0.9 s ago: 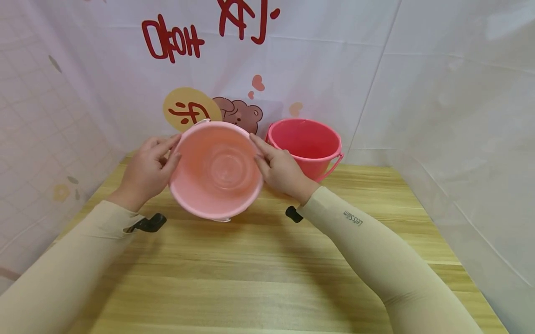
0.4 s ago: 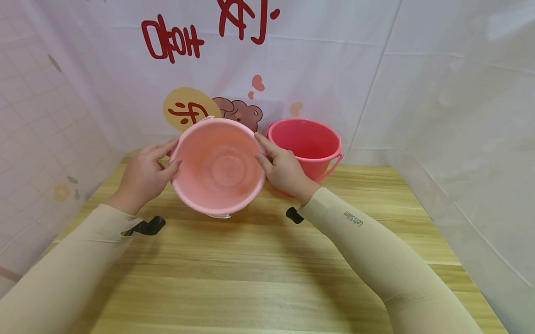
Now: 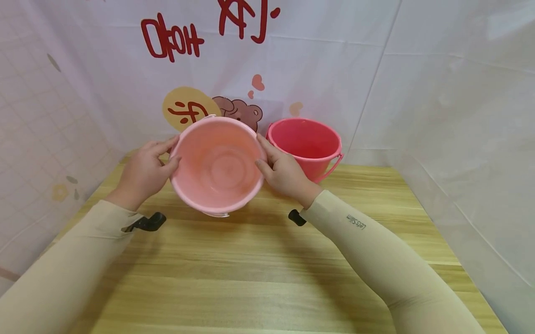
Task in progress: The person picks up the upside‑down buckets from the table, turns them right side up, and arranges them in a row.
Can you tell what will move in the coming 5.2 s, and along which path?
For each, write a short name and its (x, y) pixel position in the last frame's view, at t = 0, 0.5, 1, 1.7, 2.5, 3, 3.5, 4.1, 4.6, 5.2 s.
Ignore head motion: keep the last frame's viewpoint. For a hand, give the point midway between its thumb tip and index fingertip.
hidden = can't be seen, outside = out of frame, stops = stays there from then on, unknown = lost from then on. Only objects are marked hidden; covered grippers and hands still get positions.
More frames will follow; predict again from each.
light pink bucket with white handle: (217, 166) (216, 163) (215, 160) (216, 160) (216, 162) (221, 164) (222, 164) (224, 160) (224, 158) (225, 155)
left hand: (178, 146) (176, 142) (179, 142) (179, 143) (179, 142) (190, 149) (194, 150) (198, 146) (198, 143) (197, 140)
right hand: (255, 147) (255, 149) (256, 146) (255, 146) (247, 157) (246, 156) (244, 158) (246, 154) (246, 149) (248, 144)

